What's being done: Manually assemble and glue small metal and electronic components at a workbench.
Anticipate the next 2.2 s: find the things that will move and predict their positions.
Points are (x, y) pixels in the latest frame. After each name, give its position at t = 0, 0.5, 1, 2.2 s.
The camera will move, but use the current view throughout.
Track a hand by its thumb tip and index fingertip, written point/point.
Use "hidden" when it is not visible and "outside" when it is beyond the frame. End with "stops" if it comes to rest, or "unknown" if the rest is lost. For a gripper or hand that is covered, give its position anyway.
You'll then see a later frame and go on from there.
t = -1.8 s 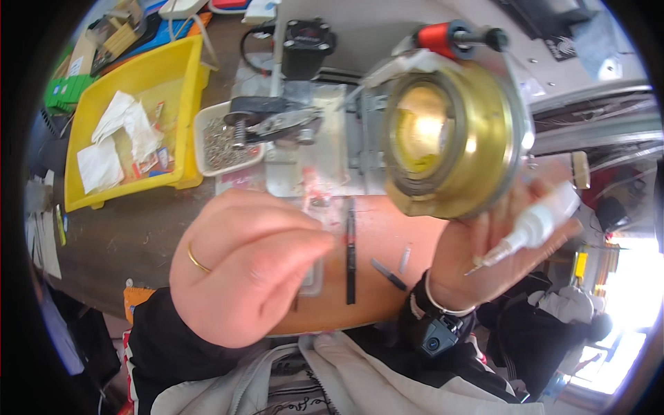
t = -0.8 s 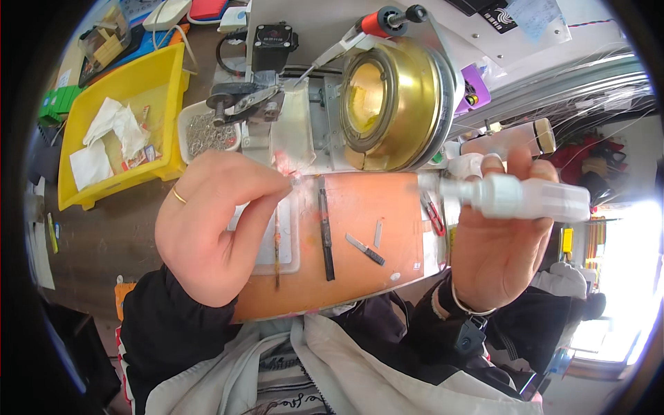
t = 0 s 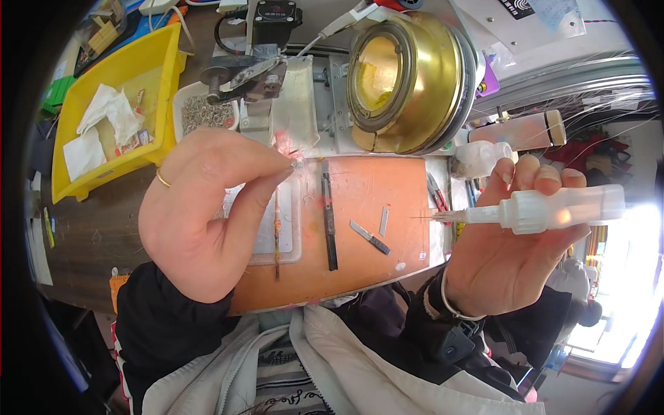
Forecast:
translucent glue bottle with needle tip: (550, 210) (536, 173) (516, 152) (535, 206)
small metal hook with red thread: (296, 165) (292, 167) (280, 164) (283, 162)
right hand: (586, 237)/(570, 173) (562, 178)/(539, 132) (528, 152)/(511, 121) (557, 237)/(550, 186)

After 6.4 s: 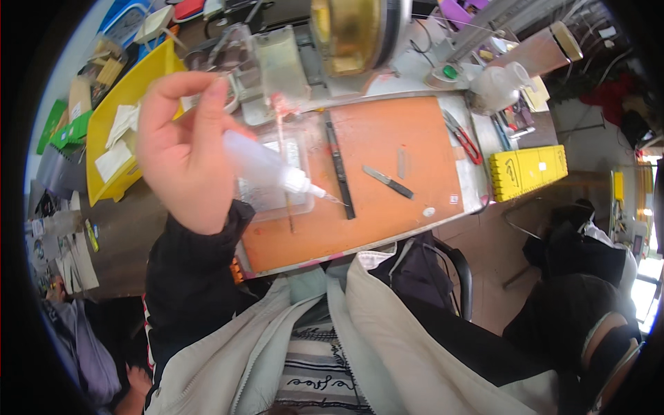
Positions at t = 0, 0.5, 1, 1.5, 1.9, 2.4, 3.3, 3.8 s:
red lighter: hidden hidden hidden (519, 111) (566, 125) (485, 198) (539, 226) (391, 230)
small metal hook with red thread: (227, 77) (224, 76) (223, 78) (236, 74) (235, 64) (222, 64) hidden hidden
left hand: (222, 88)/(214, 80) (215, 85)/(209, 78) (209, 86)/(208, 81) (226, 84)/(221, 75) (218, 76)/(218, 69) (213, 80)/(212, 68) (215, 79)/(216, 67) (215, 76)/(218, 66)

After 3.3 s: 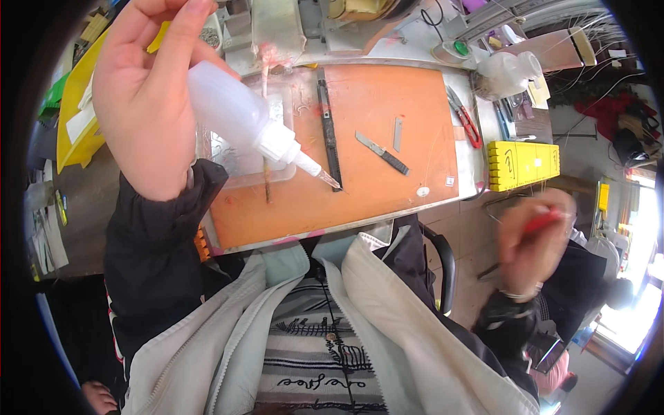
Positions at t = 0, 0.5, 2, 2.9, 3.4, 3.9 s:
red lighter: (542, 221) (385, 208) (378, 216) (370, 215) stops
left hand: (201, 8)/outside (201, 5)/outside outside unknown
right hand: (572, 217)/(528, 199) (407, 170)/(369, 238) (391, 177)/(374, 243) (379, 176)/(368, 240) (380, 176)/(370, 241) (388, 174)/(371, 244)

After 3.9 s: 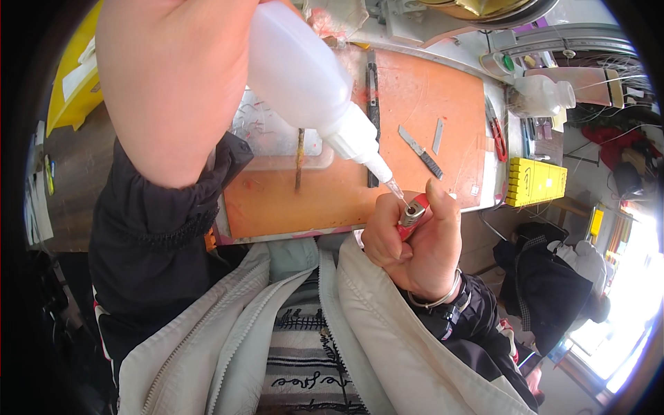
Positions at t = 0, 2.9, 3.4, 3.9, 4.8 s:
red lighter: (413, 217) (406, 222) (405, 222) (408, 219) (474, 94)
right hand: (434, 179)/(405, 249) (423, 182)/(401, 250) (422, 182)/(402, 250) (436, 175)/(405, 248) (501, 102)/(508, 72)

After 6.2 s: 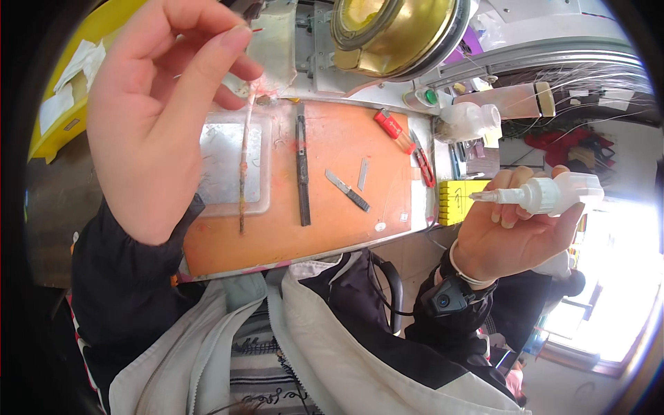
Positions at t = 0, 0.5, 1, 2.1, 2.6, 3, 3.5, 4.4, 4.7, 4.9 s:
translucent glue bottle with needle tip: (552, 194) (562, 177) (561, 184) (552, 183) (543, 185) (497, 212) (450, 225) (183, 224) (117, 196) (123, 208)
small metal hook with red thread: (254, 30) (253, 35) (254, 36) (242, 46) (239, 46) (259, 63) (262, 76) hidden hidden hidden
left hand: (237, 39)/(245, 33) (234, 42)/(240, 36) (233, 45)/(239, 37) (221, 49)/(228, 41) (223, 49)/(229, 41) (236, 73)/(242, 57) (223, 96)/(253, 81) (192, 240)/(194, 192) (115, 231)/(123, 166) (119, 241)/(114, 181)
right hand: (582, 215)/(559, 166) (573, 212)/(571, 160) (572, 216)/(570, 169) (555, 208)/(547, 153) (562, 197)/(552, 160) (483, 223)/(510, 213) (437, 238)/(468, 227) (435, 187)/(441, 174) (463, 186)/(468, 175) (462, 186)/(468, 176)

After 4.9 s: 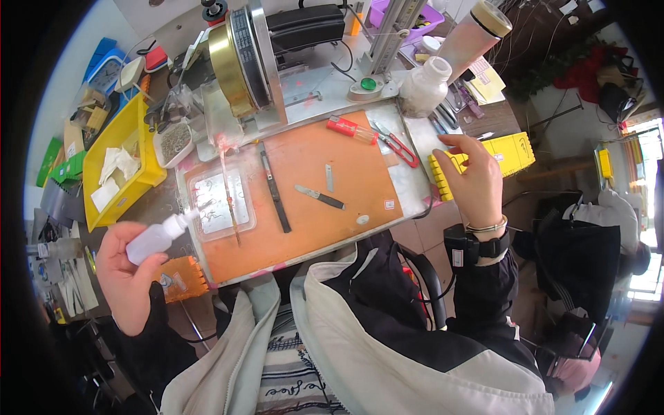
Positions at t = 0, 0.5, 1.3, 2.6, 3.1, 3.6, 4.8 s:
translucent glue bottle with needle tip: (156, 239) (168, 242) (177, 263) (192, 285) (193, 289) (203, 293) (211, 268)
red-handled thread snips: (397, 146) (392, 140) (415, 129) (320, 236) (286, 241) (280, 240) (286, 214)
left hand: (156, 256)/(147, 226) (169, 256)/(157, 240) (174, 273)/(180, 246) (206, 295)/(199, 262) (218, 294)/(195, 263) (225, 299)/(206, 269) (229, 268)/(216, 249)
right hand: (439, 155)/(445, 142) (403, 150)/(403, 138) (437, 135)/(428, 122) (347, 204)/(317, 258) (298, 235)/(298, 273) (287, 236)/(294, 272) (294, 207)/(299, 247)

